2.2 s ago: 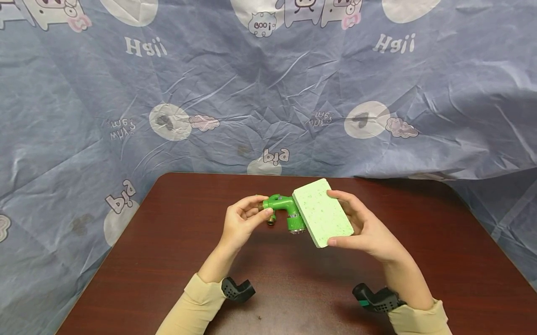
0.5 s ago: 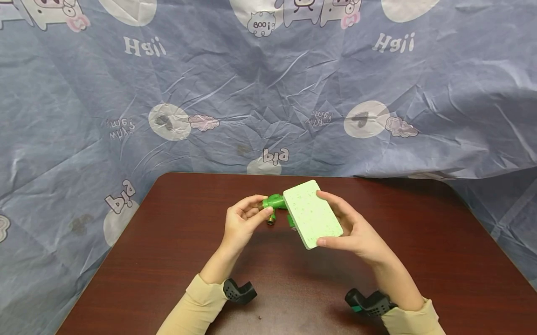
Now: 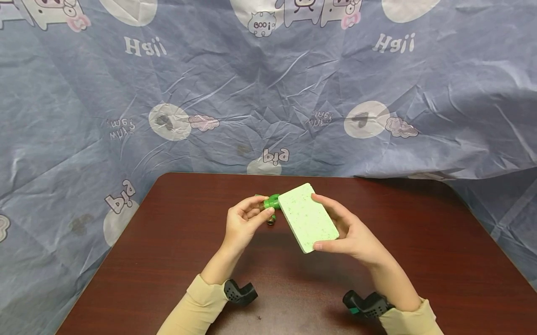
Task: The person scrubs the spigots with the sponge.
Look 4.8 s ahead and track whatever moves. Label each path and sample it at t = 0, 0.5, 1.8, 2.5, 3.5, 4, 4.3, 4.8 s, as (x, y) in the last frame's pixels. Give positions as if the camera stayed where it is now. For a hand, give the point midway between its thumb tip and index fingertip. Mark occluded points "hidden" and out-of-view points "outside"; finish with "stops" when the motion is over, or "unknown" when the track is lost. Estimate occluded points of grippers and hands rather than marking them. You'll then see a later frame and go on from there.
light green sponge: (308, 218) (311, 212) (313, 209) (315, 207) (326, 204) (327, 207) (319, 213) (324, 210)
green spigot: (272, 203) (276, 201) (281, 205) stops
right hand: (320, 221) (322, 216) (327, 212) (328, 211) (339, 208) (341, 212) (333, 217) (337, 214)

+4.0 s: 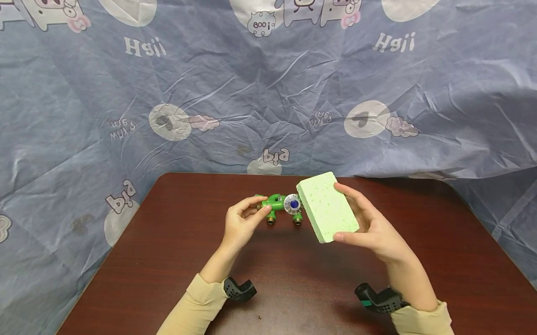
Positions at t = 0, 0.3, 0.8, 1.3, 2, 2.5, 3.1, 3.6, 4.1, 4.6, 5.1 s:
light green sponge: (327, 207) (319, 213) (324, 209) (326, 209) (317, 216) (326, 212) (334, 203) stops
green spigot: (281, 204) (282, 206) (282, 204) (282, 204) (280, 204) (279, 198) (246, 181) (231, 184) (224, 194) (222, 198) (222, 199)
left hand: (275, 204) (276, 206) (274, 204) (274, 204) (274, 203) (267, 199) (238, 189) (228, 194) (223, 203) stops
right hand: (341, 212) (333, 217) (337, 214) (338, 213) (332, 218) (339, 216) (347, 207) stops

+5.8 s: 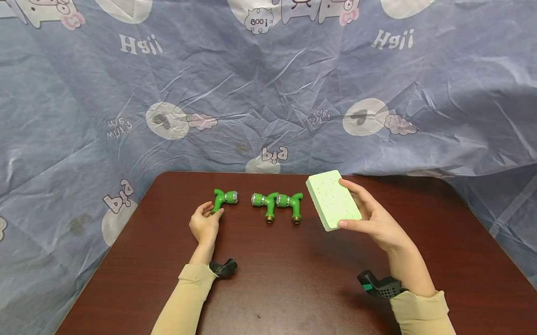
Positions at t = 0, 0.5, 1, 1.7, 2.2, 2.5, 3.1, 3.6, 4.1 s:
green spigot: (268, 202) (268, 202) (268, 202) (269, 200) (268, 198) (265, 197) (263, 196) (272, 188) (280, 187)
left hand: (222, 205) (228, 198) (256, 203) (278, 212) (275, 212) (270, 208) (263, 207) (264, 201) (264, 199)

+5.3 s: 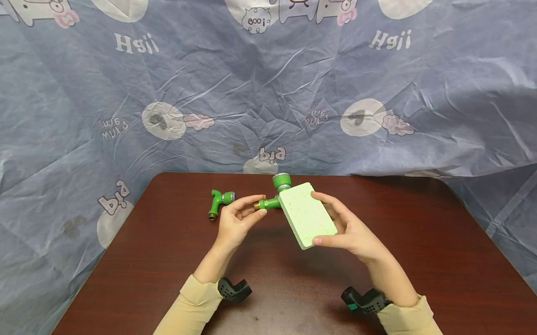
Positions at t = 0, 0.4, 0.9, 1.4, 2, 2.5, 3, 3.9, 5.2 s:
light green sponge: (308, 216) (303, 219) (300, 220) (314, 212) (323, 204) (320, 206) (316, 206) (320, 202) (320, 203)
green spigot: (278, 198) (283, 184) (285, 184) (283, 202) (289, 205) (291, 214) (288, 213) (287, 202) (290, 211)
left hand: (270, 205) (272, 206) (273, 207) (272, 207) (277, 211) (285, 217) (283, 214) (274, 208) (280, 214)
right hand: (318, 218) (315, 222) (312, 222) (326, 214) (335, 207) (333, 208) (328, 209) (333, 206) (332, 207)

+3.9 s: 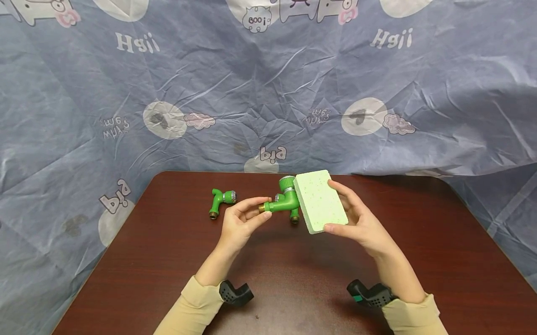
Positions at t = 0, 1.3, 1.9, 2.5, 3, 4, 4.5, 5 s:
light green sponge: (321, 201) (320, 202) (319, 204) (319, 204) (315, 211) (301, 221) (304, 218) (304, 216)
green spigot: (288, 201) (291, 210) (290, 213) (290, 213) (283, 206) (269, 207) stops
left hand: (275, 207) (280, 213) (282, 215) (282, 213) (274, 207) stops
right hand: (333, 206) (333, 206) (331, 207) (331, 207) (327, 214) (314, 223) stops

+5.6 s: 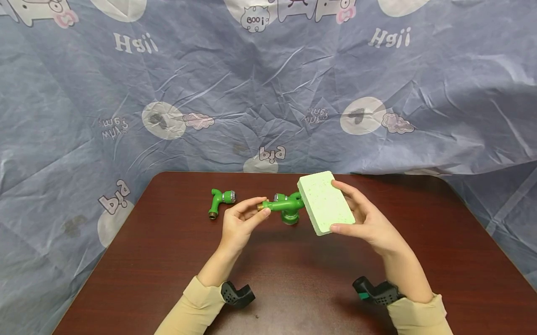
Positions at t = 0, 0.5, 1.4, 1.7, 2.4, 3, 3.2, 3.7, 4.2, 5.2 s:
light green sponge: (326, 203) (324, 205) (325, 202) (320, 202) (318, 203) (317, 203) (317, 202) (318, 202) (319, 200) (316, 210)
right hand: (339, 205) (337, 207) (337, 207) (333, 207) (330, 207) (329, 208) (329, 207) (330, 206) (330, 205) (328, 214)

